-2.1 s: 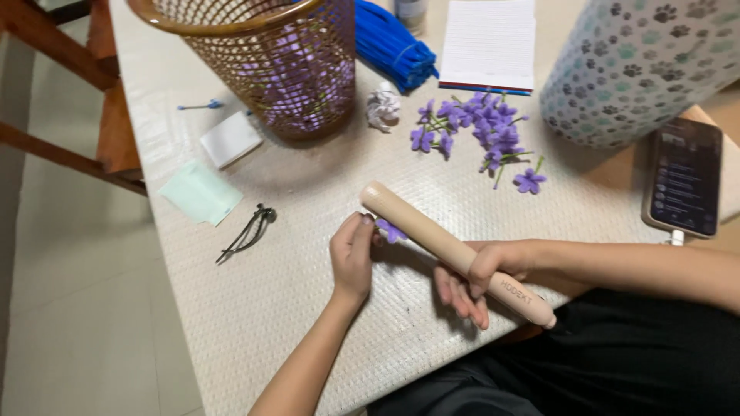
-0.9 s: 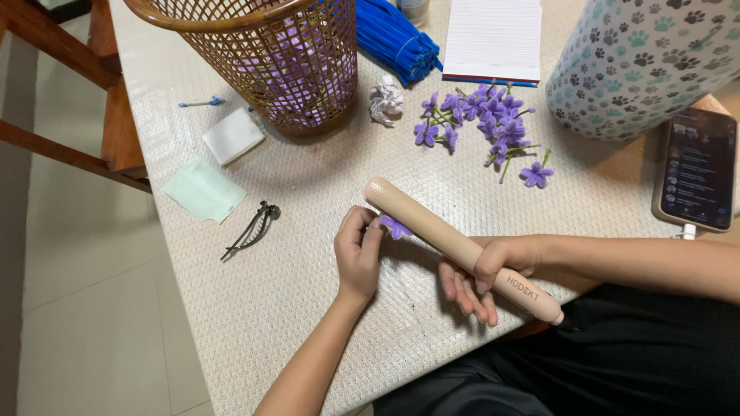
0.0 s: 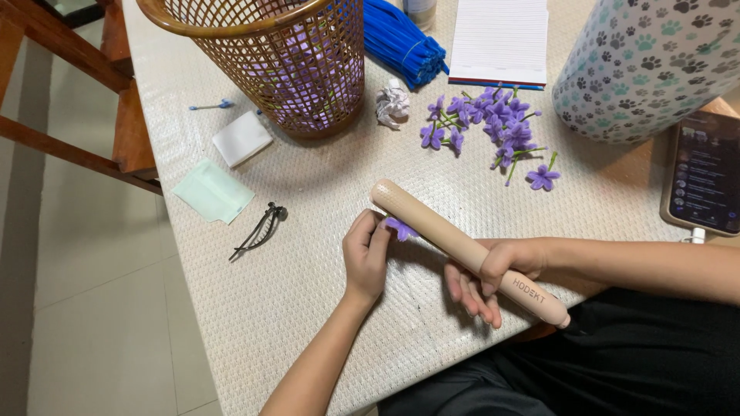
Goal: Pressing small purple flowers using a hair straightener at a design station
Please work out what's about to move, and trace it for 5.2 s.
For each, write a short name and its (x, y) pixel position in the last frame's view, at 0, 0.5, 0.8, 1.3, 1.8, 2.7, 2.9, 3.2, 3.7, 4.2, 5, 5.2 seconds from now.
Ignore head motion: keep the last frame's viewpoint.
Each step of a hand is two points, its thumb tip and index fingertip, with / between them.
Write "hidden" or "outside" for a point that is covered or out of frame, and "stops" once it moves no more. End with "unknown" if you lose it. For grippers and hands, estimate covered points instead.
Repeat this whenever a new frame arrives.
small purple flower: (401, 229) (400, 228) (402, 224) (402, 223) (405, 223) (415, 233) (418, 234) (419, 234) (420, 234) (423, 236) (415, 225) (417, 223)
left hand: (385, 221)/(393, 240) (385, 222)/(393, 240) (382, 217)/(387, 223) (382, 217)/(389, 220) (393, 218)/(395, 223) (408, 227)/(402, 234) (411, 230)/(405, 235) (414, 230)/(407, 235) (414, 230)/(409, 237) (413, 231)/(409, 236) (408, 223)/(409, 222) (414, 227)/(413, 229)
right hand: (491, 295)/(457, 299) (490, 296)/(456, 300) (490, 290)/(452, 293) (491, 291)/(450, 291) (485, 290)/(451, 288) (477, 291)/(450, 288) (479, 292)/(449, 288) (481, 290)/(450, 288) (478, 288)/(452, 289) (485, 292)/(452, 288) (486, 289)/(451, 283) (478, 272)/(446, 284)

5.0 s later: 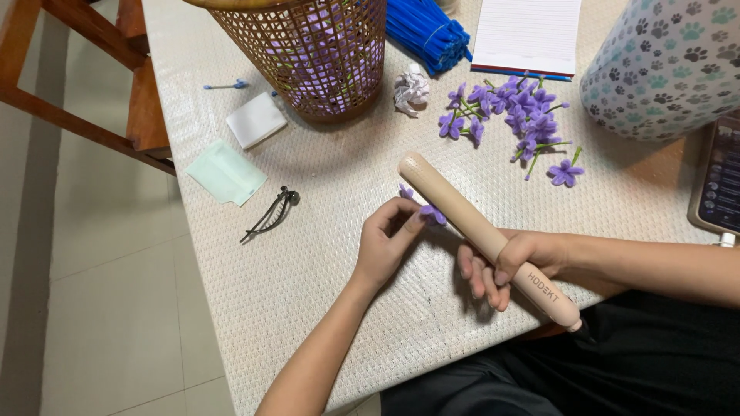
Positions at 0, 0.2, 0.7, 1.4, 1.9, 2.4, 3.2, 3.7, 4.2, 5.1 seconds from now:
left hand: (426, 211)/(426, 210) (432, 215)/(431, 217) (435, 219)/(430, 219) (442, 229)/(436, 228) (448, 236)/(442, 234) (440, 228)/(439, 220) (436, 224)/(440, 216) (434, 220)/(436, 216) (439, 222)/(439, 220) (446, 233)/(441, 226)
right hand: (502, 283)/(466, 274) (496, 264)/(461, 275) (499, 283)/(463, 276) (498, 285)/(464, 276) (497, 284)/(463, 274) (497, 269)/(462, 272) (498, 279)/(467, 274) stops

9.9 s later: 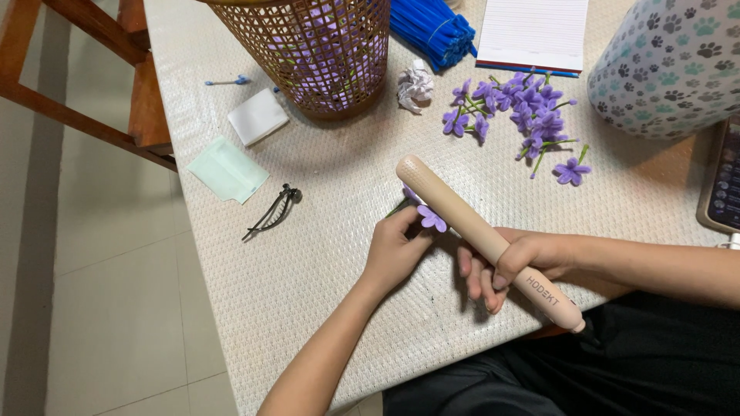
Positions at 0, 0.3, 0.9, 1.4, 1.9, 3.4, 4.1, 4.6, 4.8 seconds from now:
beige hair straightener: (489, 243) (491, 241) (491, 240) (491, 239) (496, 233) (491, 239) (494, 242) (540, 233) (566, 208)
small purple flower: (431, 217) (433, 216) (432, 215) (432, 214) (437, 210) (432, 210) (430, 214) (415, 209) (423, 196)
left hand: (436, 232)/(433, 224) (442, 234)/(435, 221) (437, 232)/(436, 224) (437, 233)/(438, 223) (438, 225)/(438, 215) (428, 219)/(432, 217) (430, 224)/(430, 220) (409, 218)/(427, 225) (407, 217)/(417, 204)
right hand: (499, 287)/(465, 274) (498, 288)/(466, 275) (495, 280)/(470, 272) (494, 278)/(469, 271) (502, 267)/(466, 269) (499, 278)/(467, 274) (504, 291)/(469, 277) (541, 277)/(498, 261) (563, 257)/(517, 234)

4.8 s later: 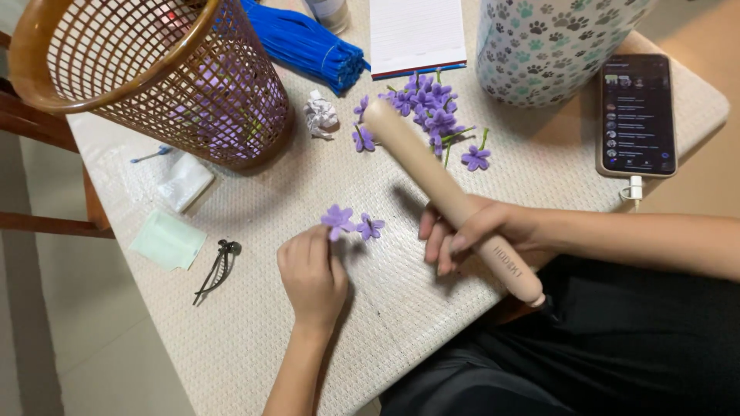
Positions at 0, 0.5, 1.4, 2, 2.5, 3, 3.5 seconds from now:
beige hair straightener: (453, 202) (478, 174) (422, 221) (391, 252) (387, 259) (371, 255) (375, 253)
small purple flower: (363, 139) (363, 139) (360, 194) (353, 225) (335, 228) (323, 230) (323, 231)
left hand: (326, 245)/(333, 230) (346, 183)/(342, 166) (325, 199)/(332, 193) (330, 221)/(329, 211) (373, 252)/(375, 253) (362, 252)/(360, 253) (383, 257)/(382, 252)
right hand: (457, 250)/(422, 236) (476, 219)/(438, 207) (437, 274)/(398, 258) (415, 303)/(387, 297) (401, 299)/(383, 294) (398, 309)/(390, 303) (390, 302)/(395, 296)

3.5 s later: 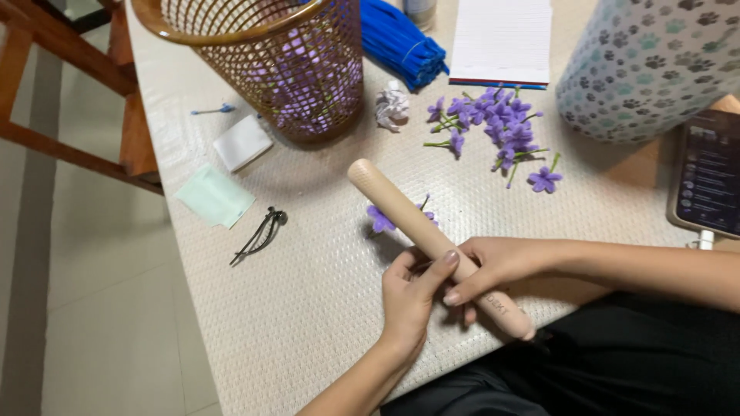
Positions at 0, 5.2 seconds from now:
right hand: (450, 300)/(450, 296) outside

